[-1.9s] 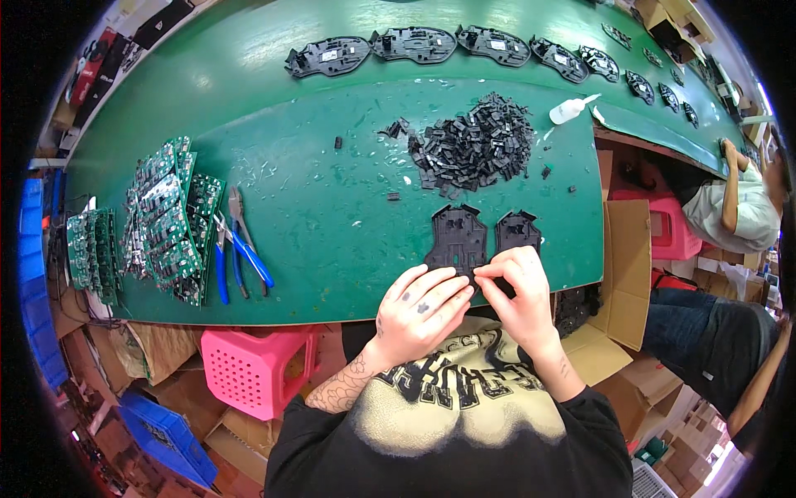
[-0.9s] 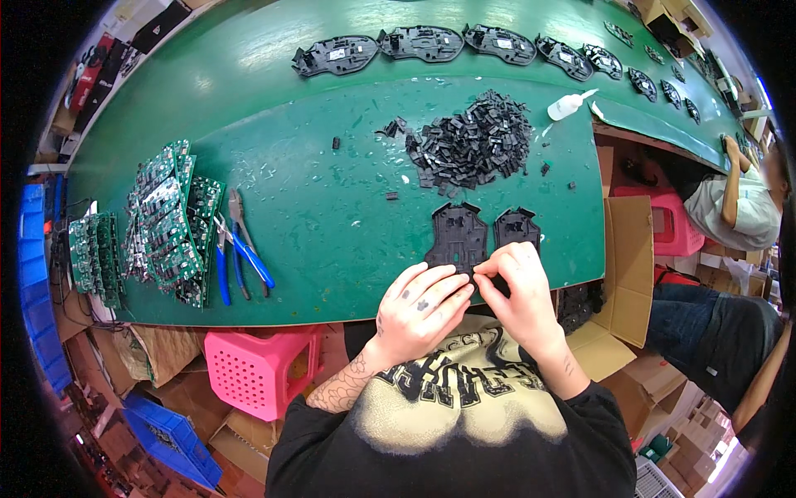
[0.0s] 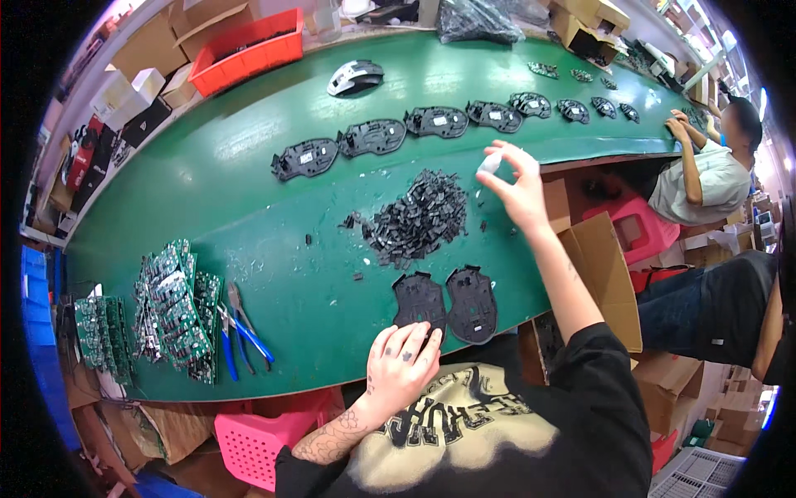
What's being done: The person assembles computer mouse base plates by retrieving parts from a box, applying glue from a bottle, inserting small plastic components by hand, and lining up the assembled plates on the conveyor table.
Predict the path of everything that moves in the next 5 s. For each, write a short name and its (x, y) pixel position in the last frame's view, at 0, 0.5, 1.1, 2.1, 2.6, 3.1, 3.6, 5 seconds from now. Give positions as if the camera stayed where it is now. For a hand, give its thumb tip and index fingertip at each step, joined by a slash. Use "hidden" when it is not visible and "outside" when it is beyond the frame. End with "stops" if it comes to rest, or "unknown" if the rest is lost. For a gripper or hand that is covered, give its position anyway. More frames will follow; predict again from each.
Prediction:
white glue bottle: (491, 163) (512, 185) (532, 307) (519, 306) (485, 322) (471, 324) (476, 319) (512, 192)
left hand: (432, 353)/(437, 333) (427, 353)/(432, 331) (377, 346)/(383, 333) (386, 348)/(393, 335) (402, 365)/(413, 346) (404, 364)/(414, 347) (403, 359)/(413, 345) (380, 298)/(360, 270)
right hand: (480, 173)/(489, 151) (509, 200)/(518, 172) (525, 296)/(531, 303) (508, 296)/(520, 304) (464, 320)/(481, 314) (444, 323)/(465, 315) (450, 317)/(466, 310) (515, 231)/(515, 214)

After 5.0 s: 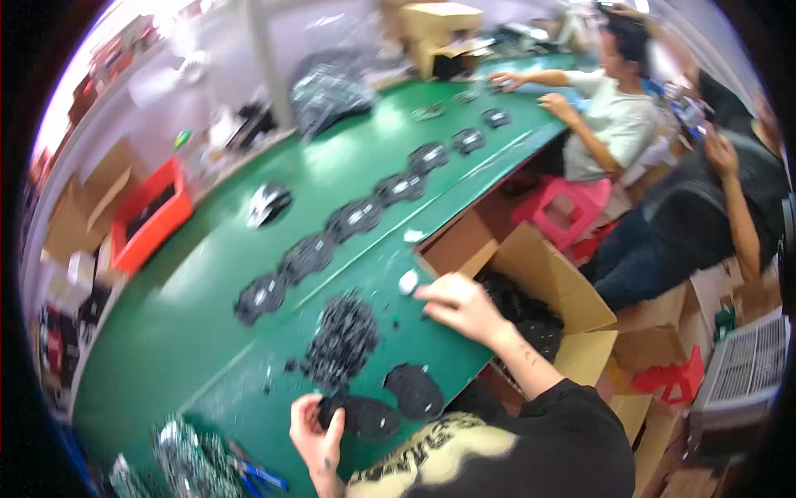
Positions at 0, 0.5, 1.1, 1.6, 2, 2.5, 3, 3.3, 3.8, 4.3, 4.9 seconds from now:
black mouse base plate: (361, 417) (354, 408) (369, 408) (374, 403) (297, 380) (234, 313) (248, 302) stops
left hand: (342, 412)/(317, 396) (339, 406)/(320, 387) (360, 408)/(342, 384) (362, 407)/(345, 384) (276, 381)/(261, 369) (222, 323)/(205, 323) (388, 400)/(390, 382) outside outside (410, 390)/(394, 361) (384, 389)/(368, 374)
right hand: (431, 308)/(425, 293) (408, 342)/(410, 336) (376, 399)/(372, 391) (378, 399)/(367, 389) (426, 334)/(420, 322) (426, 324)/(424, 317) (407, 323)/(404, 314) (414, 325)/(411, 318) (425, 327)/(422, 316) (435, 336)/(431, 328) (412, 388)/(411, 376)

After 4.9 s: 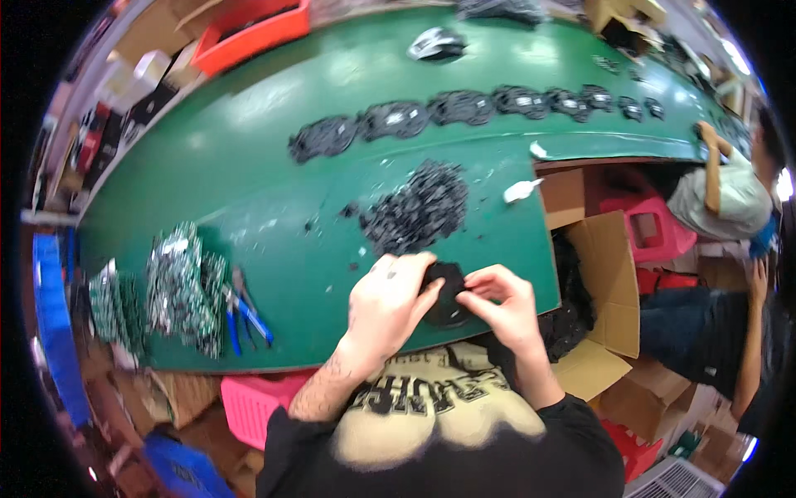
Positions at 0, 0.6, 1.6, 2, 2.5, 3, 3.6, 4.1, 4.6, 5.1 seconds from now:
black mouse base plate: (444, 295) (429, 302) (271, 164) (301, 151) stops
stack of black mouse base plates: hidden hidden hidden hidden hidden hidden (555, 279) (555, 269) (576, 288) (575, 311)
left hand: (433, 286)/(427, 261) (411, 288)/(407, 263) (251, 158)/(234, 163) (288, 225)/(277, 195) (470, 344)/(495, 319) (454, 349)/(485, 334) (452, 359)/(480, 342) (464, 355)/(491, 336) (479, 342)/(513, 316) (507, 363)/(514, 299)
right hand: (457, 300)/(462, 287) (434, 300)/(430, 280) (654, 315)/(655, 302) (535, 299)/(556, 299) (532, 294)/(559, 286) (554, 288)/(570, 271) (551, 292)/(565, 272) (554, 282)/(569, 268) (569, 295)/(577, 290) (596, 348)/(586, 295)

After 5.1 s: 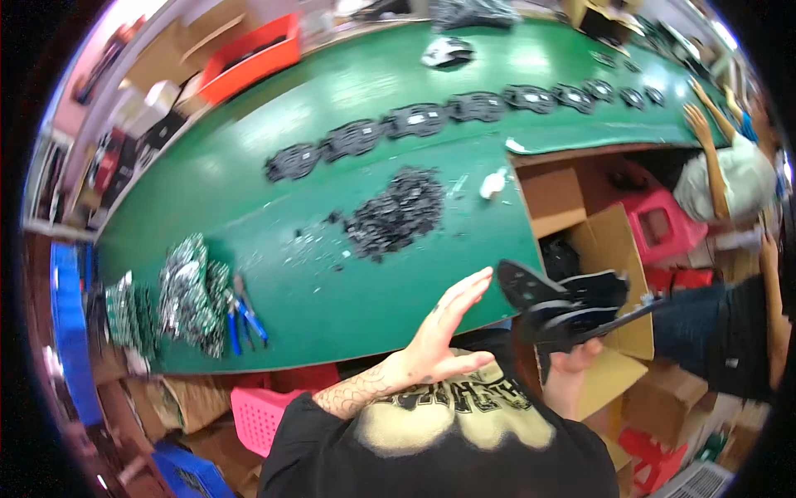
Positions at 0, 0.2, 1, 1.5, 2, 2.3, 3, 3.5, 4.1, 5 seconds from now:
stack of black mouse base plates: (566, 305) (483, 295) (456, 297) (453, 296) (514, 273) (529, 273) (440, 328) (539, 287) (488, 301) (522, 259)
black mouse base plate: hidden hidden (402, 331) (388, 325) (382, 344) (381, 308) (346, 305) stops
black mouse base plate: hidden hidden hidden hidden hidden hidden (417, 338) (434, 297) (394, 290) (394, 290)
black mouse base plate: hidden hidden hidden hidden hidden hidden hidden hidden (467, 328) (461, 284)
left hand: (488, 355)/(487, 287) (431, 341)/(413, 291) (319, 316)/(307, 289) (384, 339)/(359, 295) (383, 356)/(366, 341) (388, 354)/(402, 338) (412, 343)/(401, 321) (433, 331)/(435, 290) (464, 344)/(463, 318) (476, 330)/(488, 303)
right hand: (589, 341)/(577, 288) (496, 320)/(479, 277) (490, 298)/(454, 270) (482, 304)/(454, 274) (540, 286)/(517, 258) (542, 294)/(526, 263) (448, 365)/(436, 322) (545, 306)/(541, 271) (518, 325)/(490, 293) (525, 280)/(534, 244)

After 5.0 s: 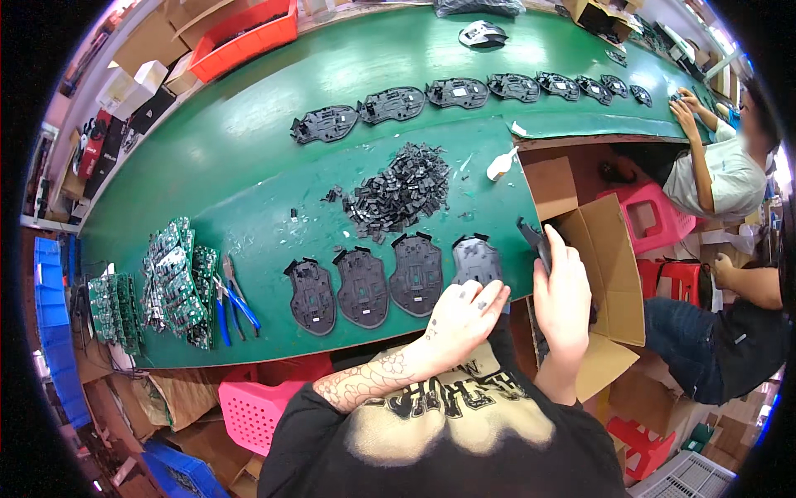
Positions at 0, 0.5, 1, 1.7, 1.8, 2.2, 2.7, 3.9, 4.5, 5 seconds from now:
stack of black mouse base plates: (537, 244) (583, 252) hidden hidden hidden hidden hidden hidden hidden hidden
black mouse base plate: (476, 266) (451, 262) (451, 262) (451, 262) (451, 262) (451, 262) (451, 262) (451, 262) (451, 262) (454, 257)
left hand: (485, 316)/(500, 288) (508, 314)/(526, 277) (495, 319)/(515, 287) (480, 320)/(502, 288) (484, 324)/(505, 289) (495, 330)/(518, 293) (493, 330)/(516, 292) (474, 338)/(497, 311) (443, 327)/(458, 306) (442, 319)/(455, 298)
right hand: (539, 266)/(550, 229) (571, 258)/(582, 238) (562, 257)/(569, 250) (500, 225)/(500, 218) (526, 242)/(528, 235) (532, 277)/(530, 269) (524, 278)/(524, 271) (452, 205)/(456, 199) (456, 214)/(458, 211) (471, 273)/(465, 264)

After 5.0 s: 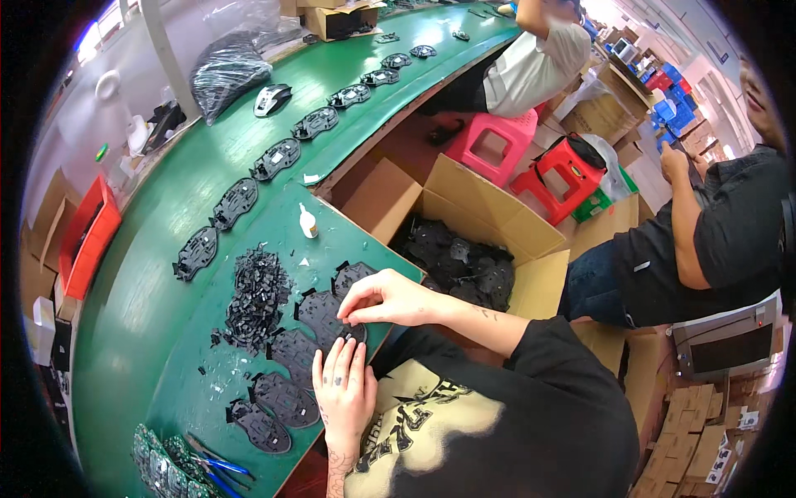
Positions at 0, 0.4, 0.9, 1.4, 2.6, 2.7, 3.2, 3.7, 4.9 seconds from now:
right hand: (350, 322)/(342, 318) (357, 317)/(350, 312) (372, 315)/(366, 311) (373, 315)/(367, 309) (310, 281)/(307, 273) (279, 275)/(275, 258) (247, 277)/(248, 272) (245, 266)/(249, 259) (343, 351)/(336, 345)

